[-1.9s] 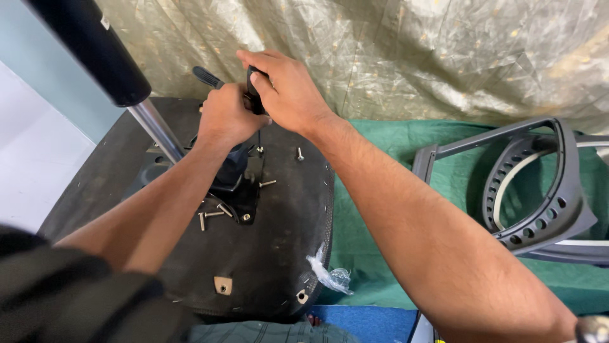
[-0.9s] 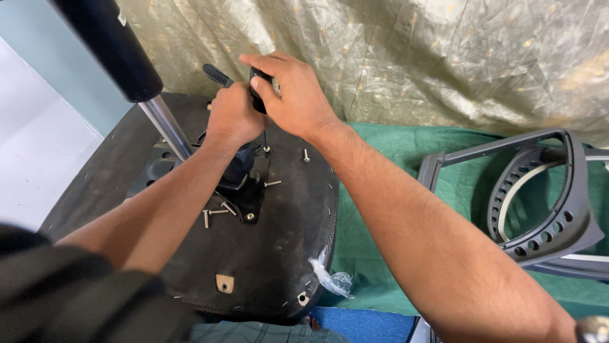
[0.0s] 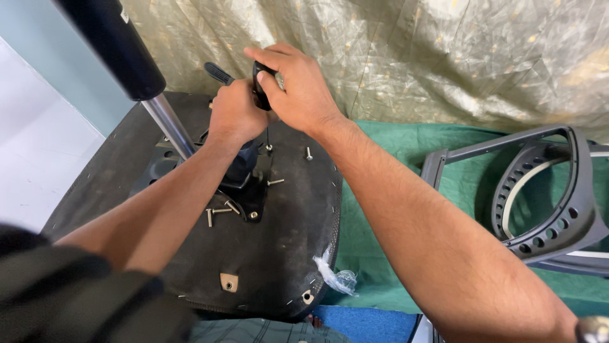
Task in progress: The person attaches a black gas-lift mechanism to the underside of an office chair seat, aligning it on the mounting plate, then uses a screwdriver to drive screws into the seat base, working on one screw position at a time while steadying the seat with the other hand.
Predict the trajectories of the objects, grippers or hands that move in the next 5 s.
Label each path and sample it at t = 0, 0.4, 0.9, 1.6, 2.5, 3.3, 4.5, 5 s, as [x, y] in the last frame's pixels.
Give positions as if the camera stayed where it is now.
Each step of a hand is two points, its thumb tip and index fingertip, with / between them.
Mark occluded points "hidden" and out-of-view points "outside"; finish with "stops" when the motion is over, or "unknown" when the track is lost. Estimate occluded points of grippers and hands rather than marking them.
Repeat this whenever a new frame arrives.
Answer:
right hand: [262, 75]/[245, 49] [267, 74]/[251, 45] [262, 75]/[250, 40] [265, 85]/[259, 60] [262, 81]/[256, 59] [269, 79]/[255, 56] [261, 78]/[254, 55] [266, 81]/[253, 49]

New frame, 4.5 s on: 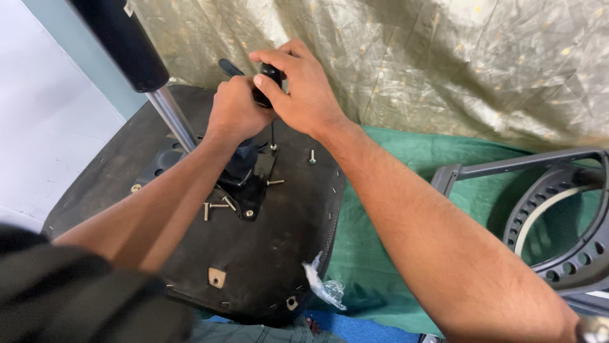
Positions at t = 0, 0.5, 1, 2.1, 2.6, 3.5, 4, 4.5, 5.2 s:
left hand: [276, 108]/[267, 100] [276, 109]/[267, 98] [276, 108]/[269, 95] [277, 101]/[265, 77] [275, 108]/[264, 73] [272, 106]/[268, 84] [277, 101]/[264, 78] [274, 98]/[263, 78] [272, 95]/[262, 78]
right hand: [260, 81]/[254, 57] [265, 83]/[252, 52] [262, 81]/[254, 52] [258, 84]/[247, 52] [256, 78]/[244, 49] [261, 77]/[252, 52] [264, 72]/[256, 45] [257, 77]/[254, 48] [260, 74]/[251, 42]

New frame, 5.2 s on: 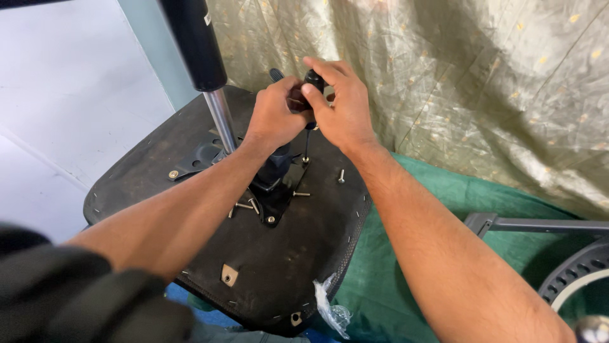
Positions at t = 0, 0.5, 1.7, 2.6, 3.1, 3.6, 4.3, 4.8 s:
left hand: [315, 110]/[308, 93] [315, 107]/[306, 94] [317, 111]/[308, 88] [317, 110]/[308, 86] [318, 111]/[308, 88] [315, 112]/[303, 97] [312, 101]/[300, 94] [311, 105]/[300, 81]

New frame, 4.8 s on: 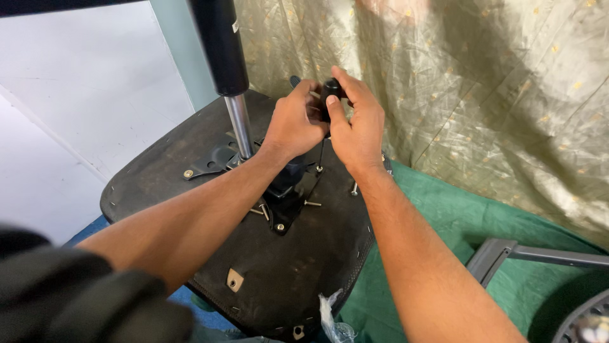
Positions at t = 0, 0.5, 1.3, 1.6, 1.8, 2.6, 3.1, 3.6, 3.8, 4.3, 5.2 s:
right hand: [329, 97]/[333, 66] [324, 101]/[328, 70] [321, 102]/[331, 73] [319, 101]/[336, 75] [322, 104]/[327, 73] [316, 101]/[331, 77] [317, 103]/[329, 76] [320, 103]/[335, 73] [323, 101]/[328, 71] stops

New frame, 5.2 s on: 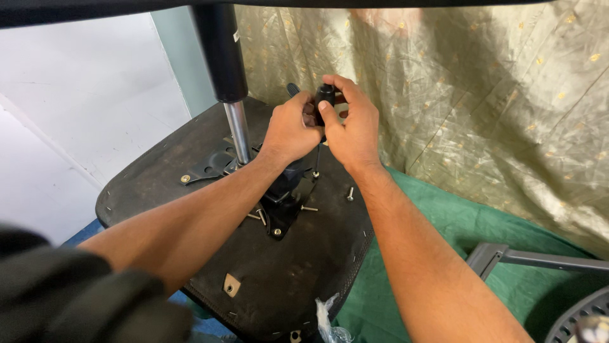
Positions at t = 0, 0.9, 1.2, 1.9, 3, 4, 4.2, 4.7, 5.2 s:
left hand: [325, 121]/[318, 108] [328, 124]/[317, 105] [327, 125]/[315, 106] [326, 130]/[319, 104] [327, 140]/[324, 120] [328, 134]/[319, 126] [328, 137]/[322, 121] [329, 138]/[323, 121] [330, 139]/[321, 126]
right hand: [321, 105]/[326, 78] [320, 108]/[321, 80] [317, 106]/[332, 81] [322, 103]/[322, 76] [329, 103]/[332, 88] [323, 107]/[329, 92] [329, 106]/[328, 79] [329, 109]/[324, 81] [327, 108]/[323, 81]

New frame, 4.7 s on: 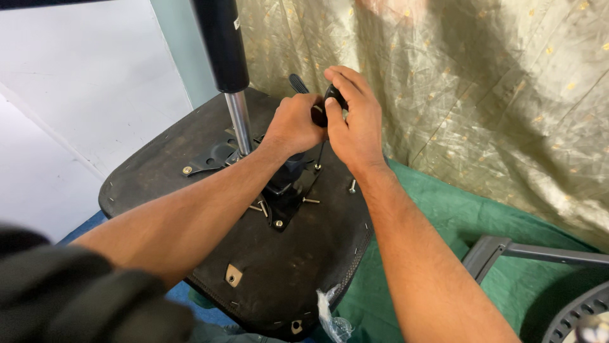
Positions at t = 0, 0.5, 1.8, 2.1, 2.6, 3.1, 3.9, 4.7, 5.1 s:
left hand: [332, 129]/[326, 112] [333, 130]/[324, 117] [332, 129]/[326, 111] [332, 131]/[323, 122] [328, 124]/[320, 118] [329, 131]/[325, 120] [339, 132]/[328, 123] [339, 135]/[335, 124] [336, 132]/[334, 124]
right hand: [332, 99]/[328, 70] [330, 98]/[327, 70] [330, 94]/[327, 70] [326, 98]/[330, 80] [320, 96]/[324, 78] [326, 92]/[324, 76] [334, 106]/[337, 88] [333, 115]/[336, 81] [336, 108]/[336, 76]

